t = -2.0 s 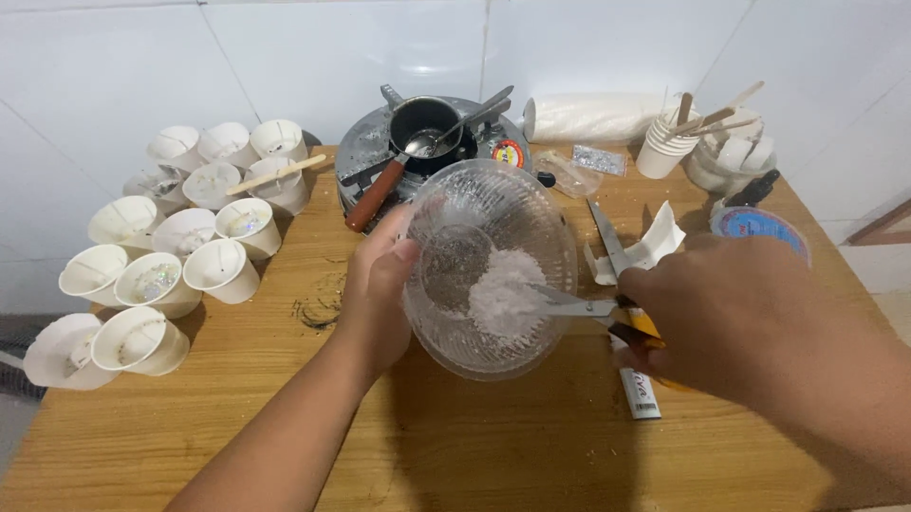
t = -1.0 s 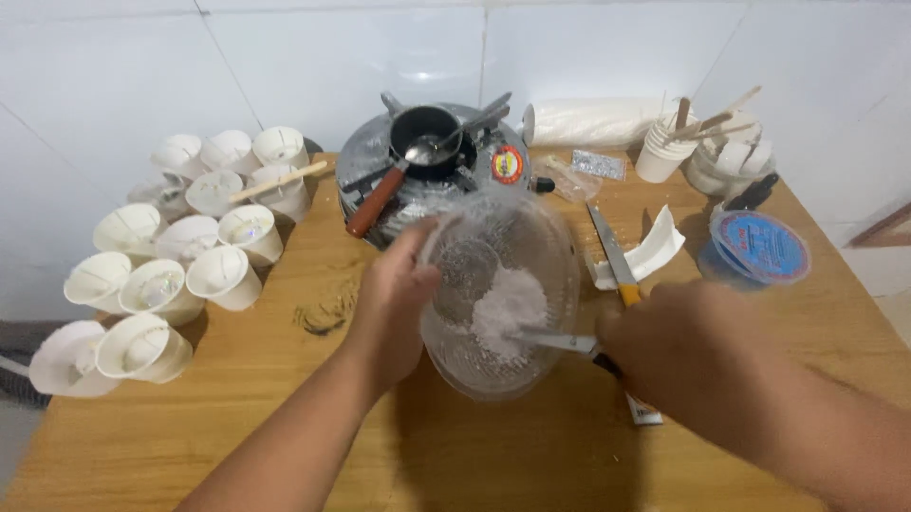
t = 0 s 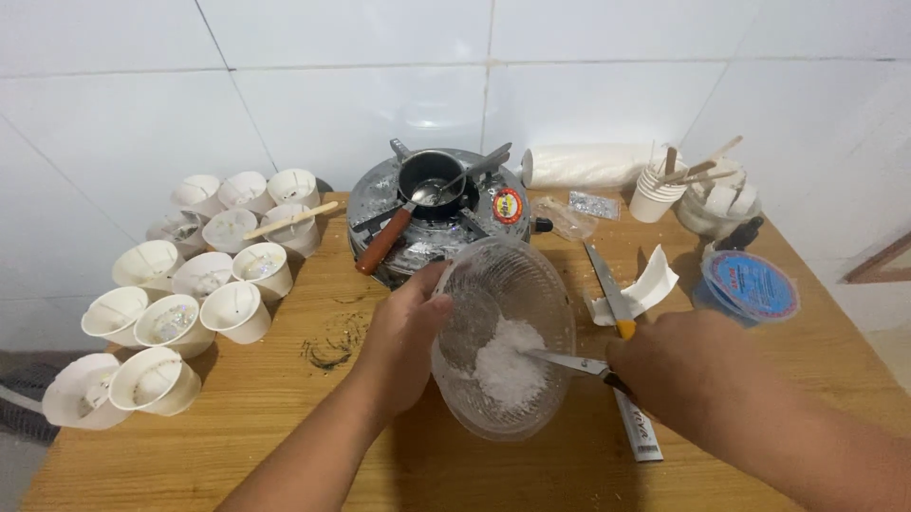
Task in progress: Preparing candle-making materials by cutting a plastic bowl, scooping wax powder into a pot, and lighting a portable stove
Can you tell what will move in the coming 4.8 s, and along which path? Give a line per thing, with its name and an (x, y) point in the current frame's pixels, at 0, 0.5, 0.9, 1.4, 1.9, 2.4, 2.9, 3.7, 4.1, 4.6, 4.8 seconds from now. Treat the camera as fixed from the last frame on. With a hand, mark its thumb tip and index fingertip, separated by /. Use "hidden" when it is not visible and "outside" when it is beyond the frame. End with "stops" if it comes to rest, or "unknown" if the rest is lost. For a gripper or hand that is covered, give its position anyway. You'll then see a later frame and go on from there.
orange-handled scissors: (598, 368) (593, 381) (604, 364) (610, 357) (616, 367) (608, 368) (584, 372) (604, 384) (612, 372) (624, 369) (613, 367)
left hand: (449, 297)/(477, 282) (447, 290)/(477, 268) (423, 283)/(460, 254) (429, 289)/(465, 256) (433, 284)/(474, 255) (433, 287)/(470, 259) (443, 300)/(469, 259) (438, 288)/(471, 258) (434, 290)/(471, 258) (442, 297)/(480, 268) (444, 297)/(481, 278)
right hand: (643, 367)/(644, 375) (631, 387)/(644, 385) (626, 394)/(627, 360) (639, 378)/(636, 353) (651, 377)/(666, 365) (653, 368)/(662, 366) (615, 356)/(591, 333) (627, 423)/(653, 390) (646, 386)/(666, 382) (727, 354)/(704, 378) (633, 410)/(661, 369)

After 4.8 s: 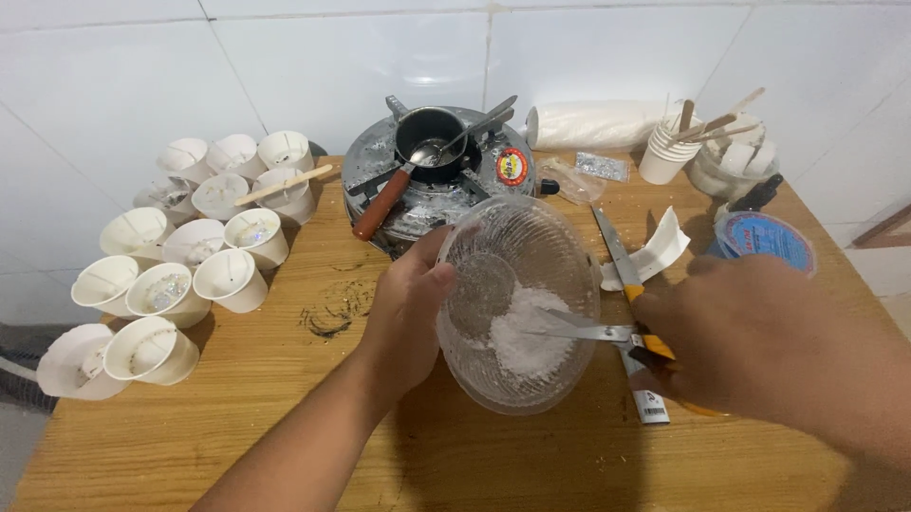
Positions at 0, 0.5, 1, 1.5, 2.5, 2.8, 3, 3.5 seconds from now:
clear plastic bowl: (518, 304) (518, 303) (515, 302) (519, 303) (538, 322) stops
orange-handled scissors: (623, 336) (620, 329) (624, 325) (618, 333) (675, 332) (684, 325) (689, 321) (731, 264)
left hand: (451, 264)/(488, 244) (450, 260)/(492, 237) (445, 261)/(486, 236) (448, 263)/(484, 235) (461, 272)/(509, 261) (461, 274)/(510, 269) (460, 274)/(509, 266) (451, 258)/(505, 259)
right hand: (644, 379)/(674, 337) (650, 370)/(672, 322) (643, 374)/(686, 327) (635, 362)/(657, 328) (701, 350)/(685, 318) (687, 350)/(671, 309) (705, 353)/(672, 300) (675, 308)/(762, 294)

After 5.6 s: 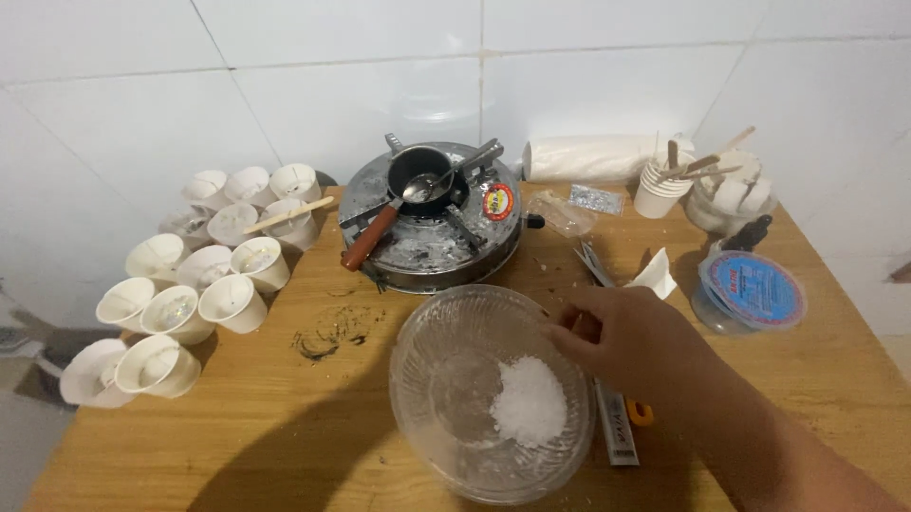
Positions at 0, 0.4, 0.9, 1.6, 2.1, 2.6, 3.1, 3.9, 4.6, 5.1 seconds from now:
round metal portable stove: (430, 215) (430, 215) (430, 215) (425, 221) (467, 250) (481, 264) (485, 257) stops
small black pot with wooden handle: (420, 179) (420, 179) (420, 179) (420, 179) (420, 179) (420, 179) (469, 211) (453, 174) (452, 169) (471, 173)
left hand: (96, 149)/(113, 149) (299, 188)/(300, 190) (299, 218)/(299, 200) (325, 228)/(328, 211) (349, 235)/(371, 235) (408, 257)/(388, 218) (427, 275)/(426, 244) (409, 258)/(405, 228) (400, 248)/(401, 227) (405, 251)/(400, 222)
right hand: (550, 326)/(563, 332) (562, 335)/(588, 356) (570, 273)/(582, 293) (511, 220)/(493, 192) (581, 268)/(549, 237) (570, 291)/(564, 252) (532, 314)/(561, 247) (542, 299)/(570, 236) (599, 303)/(644, 318) (607, 290)/(619, 283)

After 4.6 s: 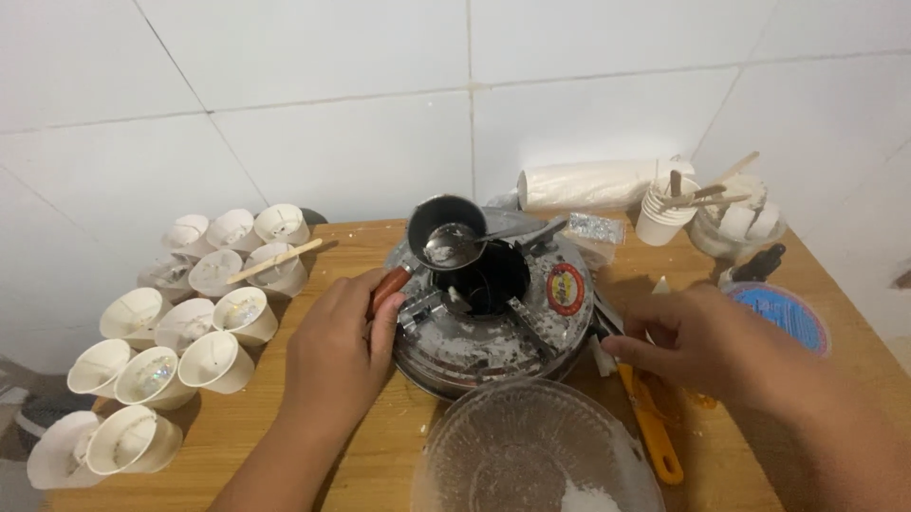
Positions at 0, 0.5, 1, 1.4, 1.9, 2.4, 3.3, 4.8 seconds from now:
small black pot with wooden handle: (447, 235) (474, 240) (486, 263) (487, 271) (526, 310) (517, 372) (537, 372) (475, 290)
metal spoon: (487, 238) (487, 238) (487, 238) (487, 238) (581, 299) (605, 430) (607, 441) (605, 472)
left hand: (395, 300)/(395, 274) (401, 302)/(394, 270) (420, 307)/(407, 278) (417, 307)/(411, 279) (439, 336)/(429, 304) (418, 351)/(417, 319) (465, 363)/(456, 343) (414, 311)/(405, 285)
right hand: (610, 343)/(658, 359) (618, 331)/(630, 323) (589, 327)/(618, 341) (590, 320)/(597, 278) (658, 284)/(644, 283) (667, 354)/(646, 397) (617, 362)/(611, 405) (603, 407)/(608, 432)

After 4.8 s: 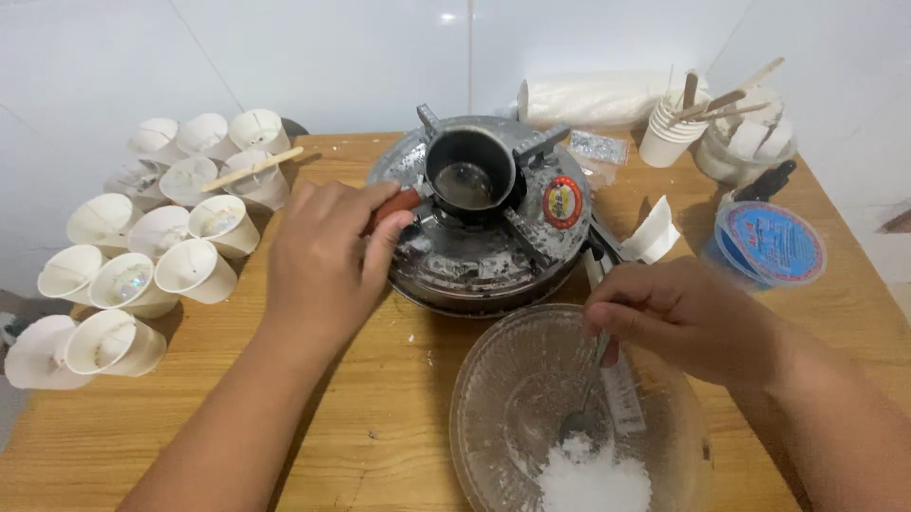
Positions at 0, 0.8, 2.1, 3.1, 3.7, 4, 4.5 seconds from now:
clear plastic bowl: (576, 424) (576, 424) (576, 424) (576, 424) (560, 404) (571, 405) (554, 173)
metal spoon: (592, 377) (586, 370) (577, 359) stops
left hand: (403, 214)/(393, 186) (417, 210)/(410, 185) (423, 206)/(408, 177) (412, 211)/(377, 158) (465, 405)/(386, 405) (477, 384)/(429, 418) outside/(475, 37)
right hand: (595, 315)/(598, 341) (587, 316)/(587, 338) (608, 234)/(599, 212) (643, 227)/(621, 192) (599, 331)/(624, 328) (638, 333)/(642, 350) (667, 49)/(685, 93)

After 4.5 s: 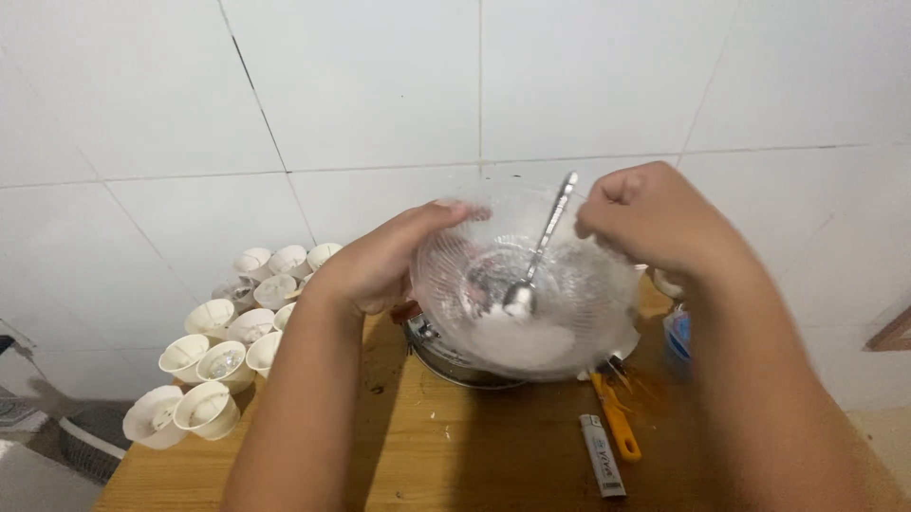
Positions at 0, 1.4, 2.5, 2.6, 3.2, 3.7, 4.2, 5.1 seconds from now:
clear plastic bowl: (524, 282) (442, 244) (421, 224) (428, 225) (418, 220) (348, 201) (371, 204) (442, 223)
metal spoon: (542, 245) (499, 225) (477, 232) (481, 228) (496, 223) (523, 236) (495, 249) (489, 213)
left hand: (466, 200)/(484, 216) (388, 189)/(398, 184) (371, 182)/(373, 180) (376, 180)/(378, 179) (377, 184)/(379, 183) (306, 173)/(305, 170) (331, 166)/(325, 164) (385, 198)/(394, 169)
right hand: (579, 224)/(592, 244) (534, 187)/(512, 212) (533, 198)/(515, 216) (541, 193)/(519, 212) (555, 189)/(533, 206) (564, 194)/(545, 214) (511, 217)/(505, 235) (548, 197)/(525, 215)

